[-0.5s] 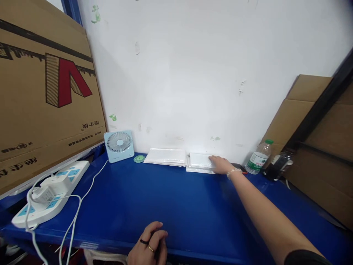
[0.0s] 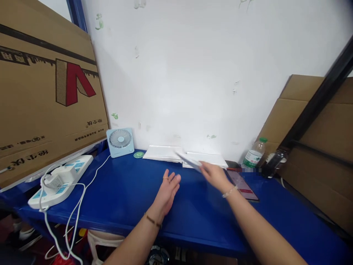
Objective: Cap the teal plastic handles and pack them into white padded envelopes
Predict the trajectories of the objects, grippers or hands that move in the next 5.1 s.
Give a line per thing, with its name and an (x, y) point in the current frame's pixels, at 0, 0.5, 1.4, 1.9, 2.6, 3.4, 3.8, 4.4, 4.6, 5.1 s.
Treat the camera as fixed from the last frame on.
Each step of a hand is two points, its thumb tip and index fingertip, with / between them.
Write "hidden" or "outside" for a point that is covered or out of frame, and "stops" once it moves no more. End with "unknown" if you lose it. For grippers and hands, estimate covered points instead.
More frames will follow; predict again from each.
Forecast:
white padded envelope: (193, 163) (180, 169) (167, 153) (139, 179) stops
bunch of teal plastic handles: hidden hidden (179, 188) (189, 191) (189, 191) (189, 191) (189, 191) hidden hidden hidden
left hand: (178, 175)/(170, 168) (174, 157)/(164, 148) (177, 154)/(171, 131) (175, 181)/(174, 176) (183, 173)/(182, 170) (184, 174)/(181, 170) (190, 178)/(186, 178) (178, 179)/(175, 175) (179, 181)/(176, 181) (183, 173)/(182, 173)
right hand: (202, 168)/(198, 163) (191, 193)/(190, 169) (189, 193)/(184, 181) (200, 179)/(197, 178) (206, 175)/(205, 175) (207, 177)/(207, 178) (203, 185)/(204, 185) (211, 174)/(210, 174) (205, 174)/(205, 176) (207, 169)/(207, 174)

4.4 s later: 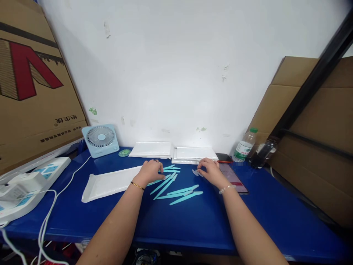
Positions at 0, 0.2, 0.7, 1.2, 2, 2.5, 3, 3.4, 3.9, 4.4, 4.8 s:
teal plastic handle: hidden hidden hidden hidden hidden (174, 195) (174, 195) (174, 195) (174, 195) (175, 174) hidden
left hand: (164, 177)/(162, 173) (165, 179)/(162, 180) (170, 171)/(169, 171) (172, 178)/(171, 181) (177, 182)/(175, 183) (175, 176)/(173, 173) (178, 173)/(175, 175) (178, 171)/(175, 174) (178, 180)/(174, 178) (173, 174)/(172, 176) (179, 172)/(178, 172)
right hand: (199, 169)/(199, 170) (193, 170)/(193, 172) (195, 165)/(196, 170) (183, 176)/(183, 176) (182, 181)/(185, 182) (194, 185)/(195, 181) (192, 177)/(194, 178) (188, 174)/(189, 176) (188, 192)/(189, 187) (192, 177)/(194, 178) (196, 198)/(196, 192)

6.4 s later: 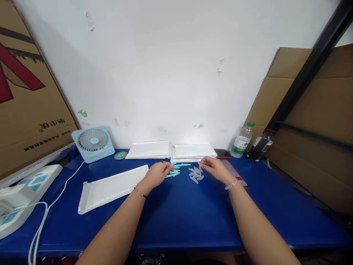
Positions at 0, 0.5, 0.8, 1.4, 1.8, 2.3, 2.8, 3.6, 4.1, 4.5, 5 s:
teal plastic handle: (179, 166) (177, 160) (179, 162) (182, 164) (181, 165) (181, 165) (182, 166) (180, 195) stops
teal plastic handle: hidden hidden hidden hidden hidden hidden hidden hidden (178, 173) (182, 183) (177, 189)
left hand: (172, 166)/(173, 173) (172, 162)/(173, 168) (173, 163)/(174, 169) (174, 165)/(176, 172) (175, 166)/(176, 173) (175, 166)/(175, 173) (174, 166)/(176, 173) (166, 175)/(166, 176) (172, 172)/(170, 177) (178, 183)/(178, 186) (163, 173)/(164, 173)
right hand: (200, 166)/(201, 167) (197, 161)/(195, 160) (198, 160)/(197, 161) (197, 161)/(195, 162) (195, 162)/(194, 164) (197, 162)/(196, 164) (196, 162)/(196, 164) (196, 180)/(195, 180) (192, 171)/(192, 173) (191, 182)/(189, 184) (203, 179)/(200, 180)

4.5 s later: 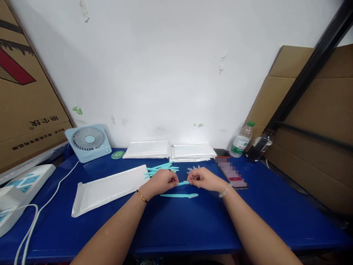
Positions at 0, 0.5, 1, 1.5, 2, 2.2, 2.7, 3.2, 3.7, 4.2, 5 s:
teal plastic handle: (181, 183) (177, 190) (177, 190) (177, 190) (177, 190) (177, 190) (177, 190) (177, 190) hidden hidden hidden
teal plastic handle: hidden hidden (176, 169) (179, 172) (177, 190) (177, 190) (177, 190) (177, 190) hidden hidden hidden
teal plastic handle: hidden hidden hidden hidden hidden hidden (178, 171) (173, 199) stops
left hand: (177, 183)/(177, 187) (162, 173)/(162, 173) (170, 171)/(171, 174) (175, 174)/(174, 176) (163, 174)/(165, 171) (165, 170)/(166, 173) (173, 171)/(173, 174) (168, 172)/(169, 170) (168, 166)/(168, 170) (176, 165)/(176, 173) (178, 170)/(176, 176)
right hand: (190, 182)/(189, 185) (203, 180)/(200, 180) (193, 167)/(192, 166) (188, 169)/(187, 170) (197, 177)/(197, 178) (194, 173)/(192, 175) (188, 172)/(187, 173) (194, 174)/(190, 171) (192, 173)/(191, 174) (198, 160)/(196, 158) (189, 170)/(186, 170)

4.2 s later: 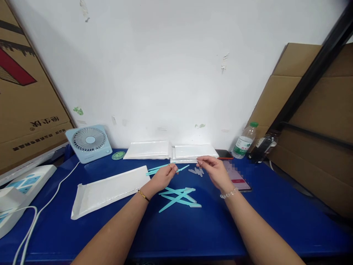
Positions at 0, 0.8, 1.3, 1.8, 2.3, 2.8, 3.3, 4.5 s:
teal plastic handle: (180, 169) (181, 174) (180, 185) hidden hidden hidden hidden hidden
teal plastic handle: hidden hidden hidden (176, 169) (180, 170) (183, 171) (183, 173) (178, 184)
left hand: (177, 167)/(177, 175) (179, 172)/(177, 178) (171, 174)/(173, 169) (174, 168)/(173, 170) (178, 169)/(177, 173) (179, 171)/(179, 174) (179, 173)/(180, 175) (171, 168)/(171, 171)
right hand: (200, 162)/(198, 160) (190, 172)/(187, 172) (193, 173)/(192, 172) (193, 166)/(191, 168) (194, 164)/(193, 165) (190, 165)/(192, 170) (189, 167)/(191, 173) (193, 165)/(191, 165)

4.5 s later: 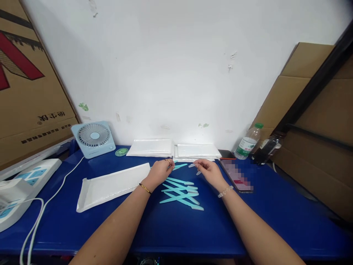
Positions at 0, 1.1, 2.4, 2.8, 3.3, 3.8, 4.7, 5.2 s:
teal plastic handle: (178, 167) (181, 178) hidden hidden hidden hidden hidden hidden
teal plastic handle: hidden hidden (169, 163) (174, 167) (180, 171) (180, 172) hidden hidden
clear plastic cap: hidden hidden (204, 169) (197, 171) (190, 170) (187, 172) hidden hidden
left hand: (174, 166)/(173, 169) (167, 168)/(168, 170) (167, 166)/(167, 162) (167, 166)/(167, 169) (171, 169)/(172, 172) (173, 170)/(174, 173) (179, 196)/(180, 173) (179, 192)/(179, 189)
right hand: (196, 164)/(194, 164) (200, 174)/(197, 174) (206, 163)/(206, 163) (198, 172)/(199, 173) (194, 171)/(192, 172) (192, 173)/(190, 174) (190, 190)/(185, 172) (188, 193)/(185, 188)

